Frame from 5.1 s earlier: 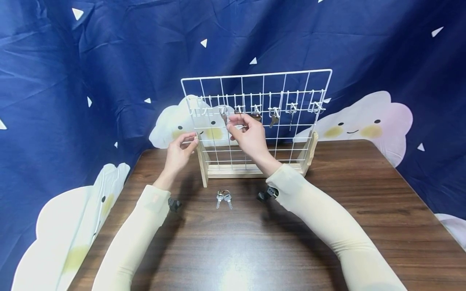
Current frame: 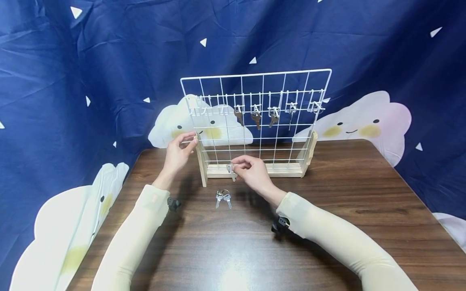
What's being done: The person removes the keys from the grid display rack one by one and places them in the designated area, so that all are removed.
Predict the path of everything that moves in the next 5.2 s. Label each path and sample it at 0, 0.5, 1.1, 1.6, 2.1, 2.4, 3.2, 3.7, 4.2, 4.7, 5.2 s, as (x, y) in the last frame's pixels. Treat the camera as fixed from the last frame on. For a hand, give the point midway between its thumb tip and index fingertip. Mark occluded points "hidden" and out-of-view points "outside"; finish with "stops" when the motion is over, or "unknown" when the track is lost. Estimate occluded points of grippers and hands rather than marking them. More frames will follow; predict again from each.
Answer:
silver key on a ring: (232, 170) (233, 180) (234, 189) (236, 195) stops
right hand: (238, 165) (239, 174) (240, 184) (240, 189) (240, 193) (240, 194) (244, 195) (242, 189) (241, 179) (242, 160) (242, 146)

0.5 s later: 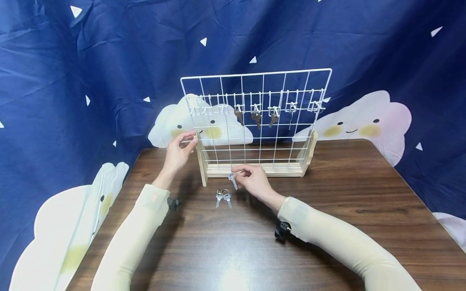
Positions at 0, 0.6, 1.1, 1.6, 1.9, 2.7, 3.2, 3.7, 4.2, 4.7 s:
silver key on a ring: (233, 179) (234, 188) (236, 195) stops
right hand: (239, 174) (240, 183) (240, 188) (240, 192) (240, 193) (244, 194) (242, 189) (241, 179) (242, 159) (242, 146)

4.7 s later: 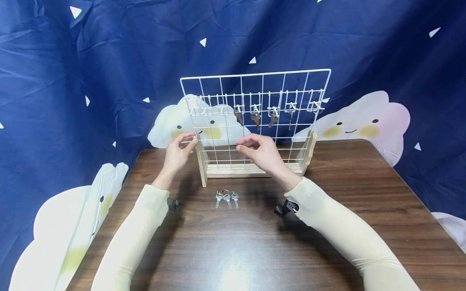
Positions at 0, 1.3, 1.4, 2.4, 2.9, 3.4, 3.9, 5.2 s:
silver key on a ring: (238, 116) (238, 116) (239, 116) (235, 118) (234, 119) (234, 121) (236, 123) (240, 138)
right hand: (242, 146) (246, 119) (247, 118) (241, 117) (241, 116) (242, 117) (243, 120) (247, 135)

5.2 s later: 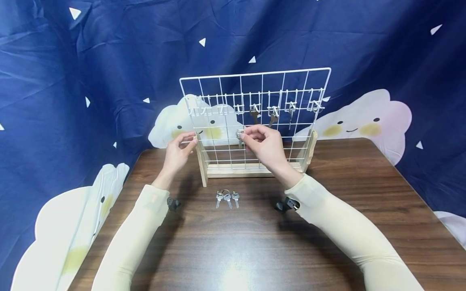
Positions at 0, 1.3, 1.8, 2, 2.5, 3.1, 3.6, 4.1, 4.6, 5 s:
silver key on a ring: (240, 138) (243, 168) (242, 177) (242, 182) (243, 190) (242, 194) (243, 196) stops
right hand: (247, 135) (249, 166) (249, 176) (249, 180) (250, 187) (249, 192) (249, 194) (250, 194) (253, 194) (253, 189)

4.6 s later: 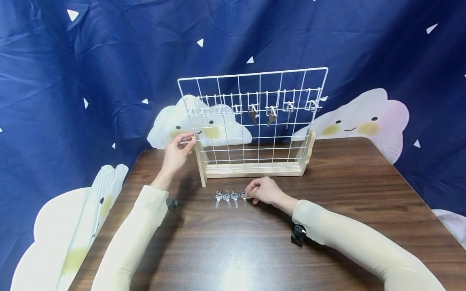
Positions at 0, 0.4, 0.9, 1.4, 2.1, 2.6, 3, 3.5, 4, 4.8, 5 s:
right hand: (252, 194) (252, 189) (254, 177) (253, 172) (255, 159) (255, 148) (258, 137) (260, 124) (260, 119) (257, 115) (257, 115)

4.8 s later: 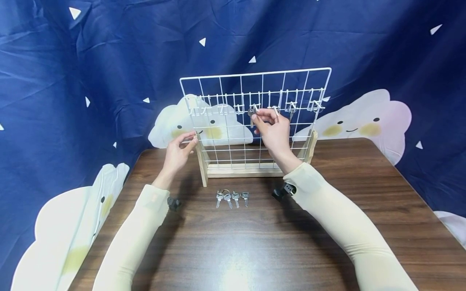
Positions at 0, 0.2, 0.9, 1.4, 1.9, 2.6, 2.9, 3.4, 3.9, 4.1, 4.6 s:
silver key on a ring: (252, 116) (251, 117) (251, 121) (251, 123) (254, 131) (256, 151) (255, 160) (256, 173) (254, 183) (254, 186) (254, 194)
right hand: (259, 115) (259, 115) (259, 120) (259, 121) (262, 129) (264, 148) (263, 157) (263, 171) (262, 180) (261, 183) (261, 191)

